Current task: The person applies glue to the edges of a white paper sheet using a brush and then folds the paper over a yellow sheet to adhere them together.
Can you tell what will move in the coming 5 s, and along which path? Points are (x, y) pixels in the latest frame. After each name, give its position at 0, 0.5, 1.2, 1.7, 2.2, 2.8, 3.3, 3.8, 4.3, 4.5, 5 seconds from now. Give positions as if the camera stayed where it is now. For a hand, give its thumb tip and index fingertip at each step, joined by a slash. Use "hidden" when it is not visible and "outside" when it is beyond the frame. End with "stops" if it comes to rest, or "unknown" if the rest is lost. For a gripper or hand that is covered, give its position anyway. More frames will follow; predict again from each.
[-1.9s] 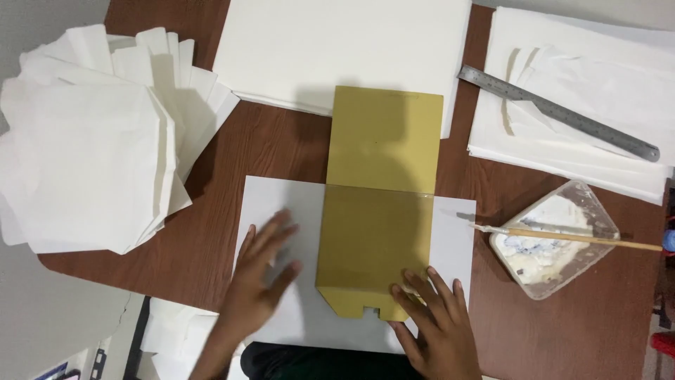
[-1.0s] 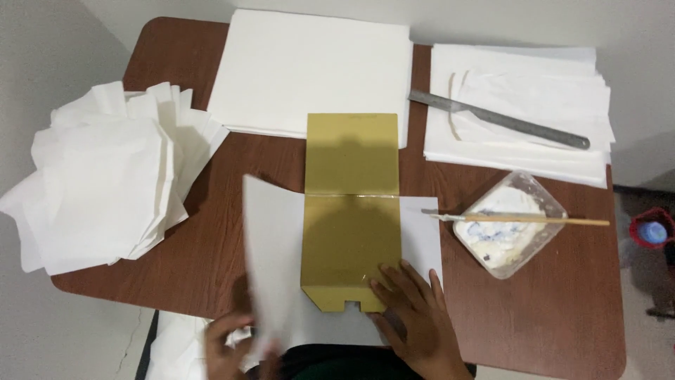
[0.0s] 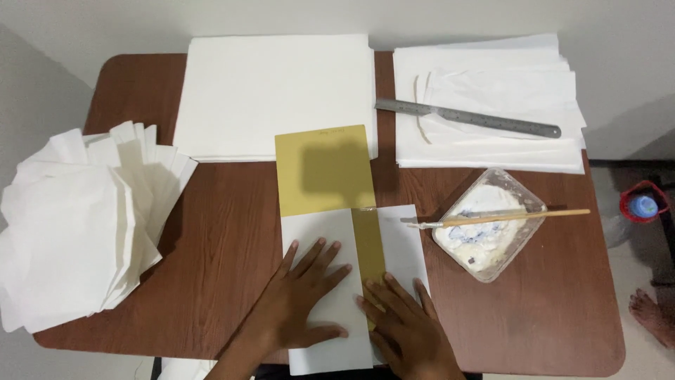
left hand: (346, 335)/(348, 269) (341, 347)/(350, 271) (338, 265)/(345, 260) (332, 269)/(341, 262) (337, 270)/(341, 223) (339, 269)/(341, 223) (340, 270)/(336, 216) (338, 271)/(336, 218) (341, 267)/(341, 234) (342, 270)/(343, 237) (342, 271)/(350, 238)
right hand: (374, 333)/(359, 299) (368, 333)/(364, 291) outside/(290, 339) (363, 364)/(349, 332) (401, 317)/(408, 286) (388, 312)/(408, 262) (367, 293)/(373, 244) (357, 302)/(356, 248) (355, 302)/(356, 245) (351, 312)/(353, 244) (353, 325)/(356, 259)

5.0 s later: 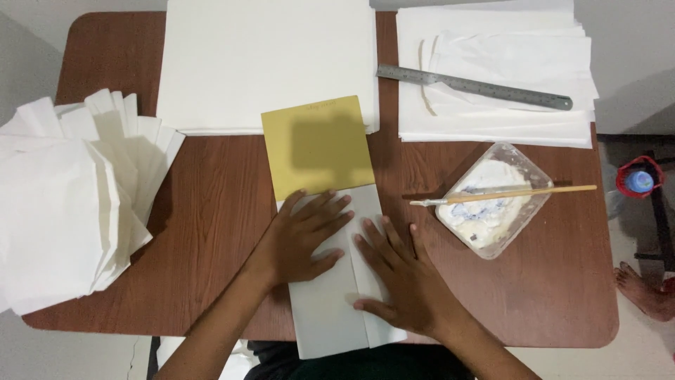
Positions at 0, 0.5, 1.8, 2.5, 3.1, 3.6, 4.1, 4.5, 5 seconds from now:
white paper sheet: (340, 272) (340, 271) (333, 286) (322, 276) (318, 277) (315, 276) (311, 277) (314, 277) (315, 269)
yellow cardboard template: (324, 179) (323, 176) (300, 184) (300, 188) (297, 183) stops
left hand: (343, 249)/(352, 216) (339, 248)/(346, 204) (335, 253)/(359, 241) (321, 274)/(324, 225) (322, 272)/(326, 223) (318, 253)/(316, 221) (316, 250)/(317, 206) (316, 249)/(321, 221) (318, 244)/(321, 220)
right hand: (355, 303)/(358, 237) (381, 356)/(384, 297) (392, 247)/(407, 264) (370, 270)/(382, 280) (352, 269)/(360, 273) (352, 268)/(360, 275) (332, 276)/(348, 287) (331, 276)/(335, 280) (342, 326)/(330, 281)

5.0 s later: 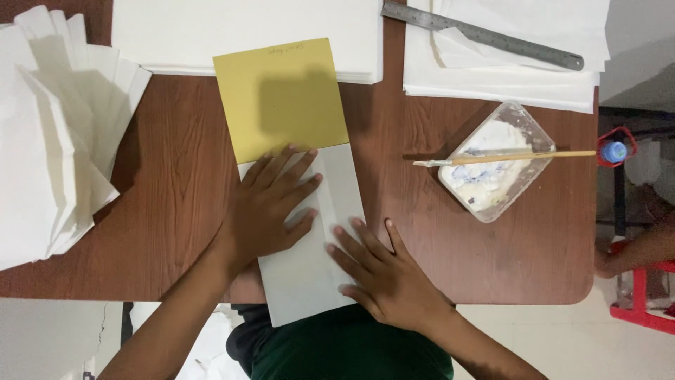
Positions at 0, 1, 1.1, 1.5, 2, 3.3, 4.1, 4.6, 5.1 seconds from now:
white paper sheet: (311, 232) (310, 234) (310, 233) (308, 237) (311, 238) (352, 239) (327, 199) stops
long wooden glue brush: (506, 157) (506, 157) (506, 157) (506, 157) (506, 157) (661, 154) (654, 206) (564, 233) (592, 233)
clear plastic glue tub: (496, 161) (496, 161) (496, 161) (496, 161) (496, 161) (496, 161) (453, 188) (457, 188) (458, 189)
left hand: (314, 205)/(319, 180) (305, 206)/(310, 180) (302, 207)/(310, 182) (301, 204)/(309, 183) (305, 207)/(305, 183) (373, 181)/(384, 151) (430, 174)/(410, 193) (456, 214)/(447, 134) (455, 218)/(446, 139)
right hand: (340, 290)/(328, 244) (320, 246)/(315, 194) (327, 281)/(316, 227) (347, 349)/(327, 291) (323, 308)/(315, 269) outside (591, 169)/(572, 159) (525, 176)/(510, 179) (543, 171)/(524, 183)

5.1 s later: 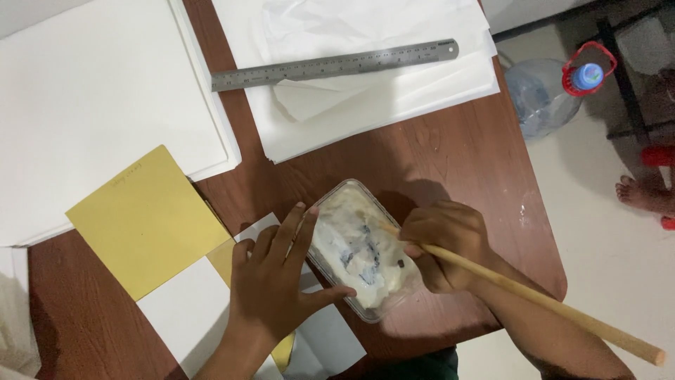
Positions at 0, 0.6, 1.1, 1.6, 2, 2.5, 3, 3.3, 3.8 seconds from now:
white paper sheet: (214, 320) (214, 320) (214, 320) (232, 346) (238, 338) stops
long wooden glue brush: (501, 281) (504, 216) (500, 173) (409, 260) outside (279, 282) outside (245, 264) (329, 379)
clear plastic glue tub: (360, 250) (364, 251) (363, 229) (361, 235) stops
left hand: (359, 292)/(314, 214) (362, 290)/(318, 210) (359, 277)/(306, 203) (231, 376)/(192, 333) (254, 375)/(197, 325) (253, 377)/(187, 329) stops
right hand: (406, 243)/(406, 245) (427, 245)/(431, 256) (494, 188)/(482, 189) (386, 275)/(397, 263) outside (224, 343)/(241, 332) outside (201, 340)/(220, 335) outside/(290, 375)

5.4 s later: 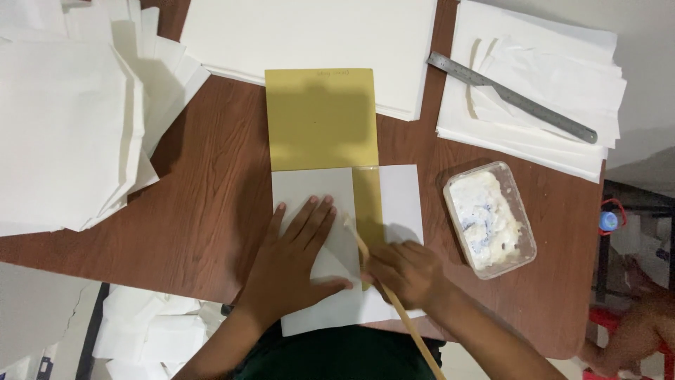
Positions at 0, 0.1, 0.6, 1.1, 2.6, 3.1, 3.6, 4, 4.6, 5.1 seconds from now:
white paper sheet: (345, 251) (345, 250) (348, 250) (358, 245) (349, 224) (349, 224) (357, 242) (348, 248) (342, 245) (343, 245)
long wooden glue brush: (395, 301) (402, 311) (590, 263) (629, 245) (622, 254) (652, 243) (605, 223) (438, 273) (429, 144) (405, 263)
left hand: (352, 283)/(335, 209) (352, 282)/(336, 209) (348, 269)/(339, 208) (415, 241)/(412, 197) (483, 264)/(487, 163) (493, 266)/(488, 164) (348, 246)/(342, 188) (349, 256)/(333, 182) (348, 258)/(329, 180) (347, 257)/(327, 178)
right hand: (361, 270)/(370, 263) (370, 289)/(377, 281) (548, 250)/(532, 248) (553, 216)/(540, 211) (554, 215)/(539, 216) (596, 223)/(572, 230) (576, 220)/(566, 220) (381, 225)/(377, 224) (375, 173)/(372, 180) (369, 228)/(368, 226)

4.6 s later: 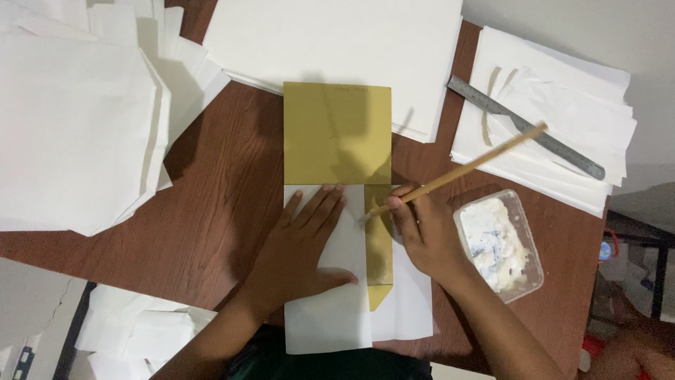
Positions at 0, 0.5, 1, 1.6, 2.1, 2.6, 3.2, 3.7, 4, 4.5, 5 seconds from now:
long wooden glue brush: (454, 174) (418, 291) (455, 173) (438, 277) (457, 198) (419, 288) (428, 293) (431, 306) (444, 253) (423, 309) (431, 313)
right hand: (395, 198)/(391, 204) (384, 252)/(382, 250) (395, 192)/(389, 197) (395, 242)/(384, 240) (392, 192)/(386, 193) (391, 248)/(382, 244) (389, 243)/(382, 238) (390, 249)/(382, 251) (391, 253)/(390, 262) (382, 266)/(381, 266) (393, 273)/(385, 274)

